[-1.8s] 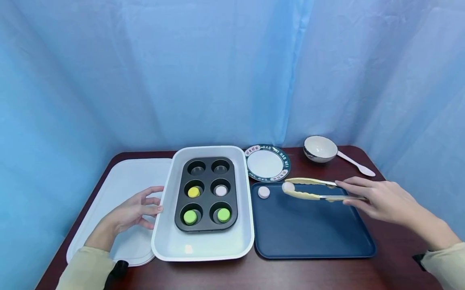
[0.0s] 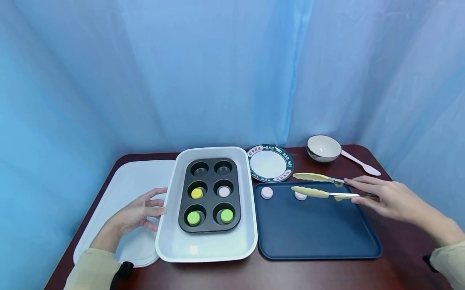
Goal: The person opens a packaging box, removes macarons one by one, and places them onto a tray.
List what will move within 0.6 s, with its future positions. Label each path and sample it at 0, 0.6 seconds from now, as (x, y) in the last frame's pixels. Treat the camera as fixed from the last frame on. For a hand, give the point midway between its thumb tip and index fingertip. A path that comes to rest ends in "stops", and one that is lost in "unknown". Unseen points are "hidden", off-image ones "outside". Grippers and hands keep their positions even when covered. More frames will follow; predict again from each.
yellow-tipped metal tongs: (333, 188) (286, 178)
right hand: (351, 190) (304, 180)

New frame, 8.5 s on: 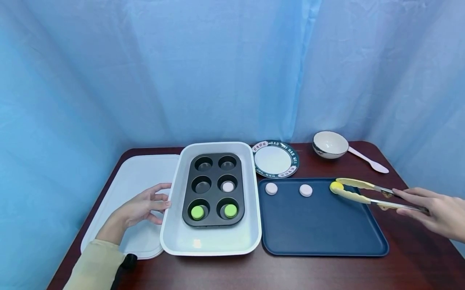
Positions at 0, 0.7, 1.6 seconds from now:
yellow-tipped metal tongs: (374, 194) (363, 184) (278, 177)
right hand: (395, 198) (380, 188) (296, 177)

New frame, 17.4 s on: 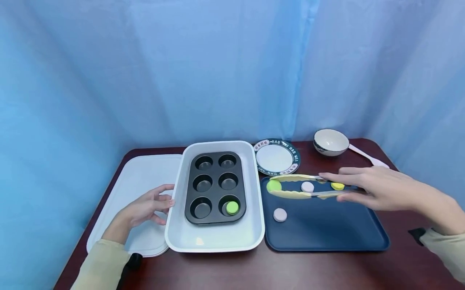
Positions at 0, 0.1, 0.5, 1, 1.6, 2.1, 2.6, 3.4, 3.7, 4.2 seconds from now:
yellow-tipped metal tongs: (314, 186) (321, 189) (340, 205) (352, 212) (354, 210) (348, 198) (324, 186) (259, 195) (252, 197) (249, 198)
green macaron: (274, 187) (280, 189) (302, 205) (314, 212) stops
right hand: (331, 188) (336, 189) (357, 205) (367, 210) (370, 209) (364, 199) (339, 186) (276, 191) (268, 192) (264, 193)

